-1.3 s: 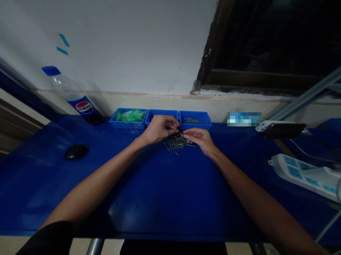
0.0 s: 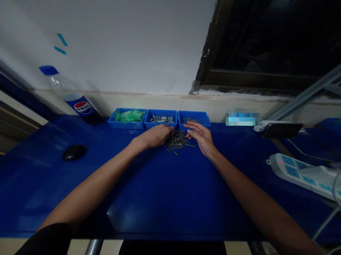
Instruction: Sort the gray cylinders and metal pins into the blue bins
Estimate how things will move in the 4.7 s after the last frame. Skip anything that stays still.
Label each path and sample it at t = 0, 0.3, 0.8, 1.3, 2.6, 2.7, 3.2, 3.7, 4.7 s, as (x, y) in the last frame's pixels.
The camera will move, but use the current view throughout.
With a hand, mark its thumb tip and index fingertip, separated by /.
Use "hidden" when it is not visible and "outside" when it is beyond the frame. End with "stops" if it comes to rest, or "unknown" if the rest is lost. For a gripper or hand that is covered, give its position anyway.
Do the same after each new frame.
thin metal pin: hidden hidden hidden hidden (183, 132) (183, 131) (183, 132) (183, 132) (188, 124)
left hand: (167, 135)/(172, 137) (170, 133)/(177, 130) (176, 134)/(180, 129) (169, 138)/(173, 135) (168, 135)/(173, 137) (167, 135)/(172, 136) (166, 135)/(171, 136) (169, 133)/(177, 129) (173, 131)/(177, 131)
right hand: (188, 132)/(187, 123) (187, 131)/(186, 126) (182, 139)/(180, 133) (188, 132)/(188, 120) (188, 132)/(187, 125) (188, 133)/(187, 125) (188, 132)/(187, 126) (189, 132)/(186, 126) (189, 130)/(188, 123)

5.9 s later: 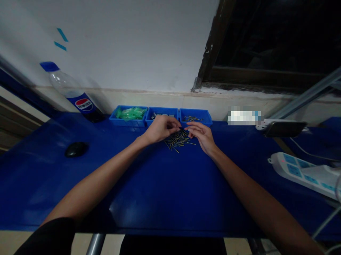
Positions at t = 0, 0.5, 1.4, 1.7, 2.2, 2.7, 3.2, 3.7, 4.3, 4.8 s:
left hand: (179, 129)/(181, 129) (185, 131)/(182, 131) (173, 134)/(179, 136) (170, 133)/(175, 136) (170, 132)/(171, 135) (178, 130)/(179, 129) (174, 133)/(177, 130) (170, 133)/(175, 135) (173, 130)/(180, 128) (178, 130)/(181, 126)
right hand: (189, 130)/(187, 124) (183, 137)/(183, 131) (190, 129)/(190, 119) (190, 129)/(190, 121) (190, 129)/(190, 122) (185, 133)/(184, 127) (188, 130)/(187, 125) (190, 129)/(189, 119) (190, 129)/(189, 121) (183, 134)/(184, 131)

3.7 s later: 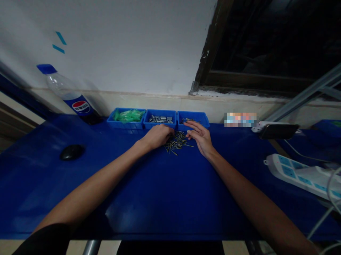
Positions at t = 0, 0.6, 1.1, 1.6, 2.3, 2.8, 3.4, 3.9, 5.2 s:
left hand: (168, 136)/(173, 137) (171, 133)/(178, 130) (176, 132)/(179, 129) (174, 131)/(177, 128) (164, 135)/(172, 135) (171, 129)/(179, 125) (173, 134)/(177, 128) (167, 136)/(173, 137) (178, 132)/(176, 133)
right hand: (188, 132)/(187, 122) (188, 132)/(187, 124) (181, 136)/(181, 133) (185, 133)/(185, 130) (188, 131)/(187, 124) (188, 131)/(186, 126) (185, 133)/(184, 129) (187, 132)/(187, 121) (183, 135)/(183, 131)

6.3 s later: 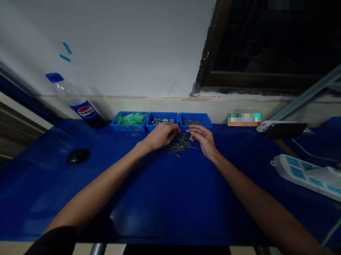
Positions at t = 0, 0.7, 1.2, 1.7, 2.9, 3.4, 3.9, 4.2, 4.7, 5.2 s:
thin metal pin: hidden hidden hidden hidden (179, 130) (184, 134) (184, 135) (188, 130) hidden hidden
left hand: (173, 135)/(180, 134) (178, 136)/(182, 133) (182, 140)/(186, 138) unknown
right hand: (191, 133)/(189, 127) (185, 140)/(184, 134) (197, 130)/(193, 125) (196, 131)/(192, 127) (195, 131)/(191, 129) (187, 137)/(186, 132) (186, 138)/(186, 135) (190, 133)/(189, 128) (191, 133)/(190, 124) (192, 133)/(190, 125)

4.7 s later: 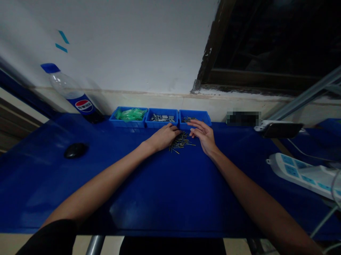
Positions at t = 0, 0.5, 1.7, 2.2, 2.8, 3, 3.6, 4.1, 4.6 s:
left hand: (176, 135)/(182, 134) (172, 134)/(178, 133) (177, 136)/(181, 132) (174, 135)/(181, 136) (178, 131)/(184, 125) (180, 132)/(186, 126) (174, 137)/(180, 135) (174, 136)/(178, 136) (179, 130)/(182, 131)
right hand: (191, 130)/(190, 121) (191, 130)/(190, 122) (192, 129)/(192, 121) (193, 128)/(191, 122) (190, 131)/(186, 127) (188, 133)/(185, 130) (195, 129)/(192, 120) (194, 129)/(191, 122) (193, 129)/(190, 123)

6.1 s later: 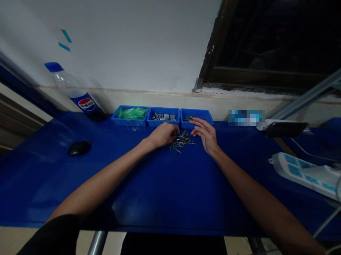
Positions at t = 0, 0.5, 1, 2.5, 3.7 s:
left hand: (174, 137)/(178, 135) (173, 133)/(179, 133) (177, 130)/(184, 130) (178, 137)/(182, 135) (182, 132)/(182, 132)

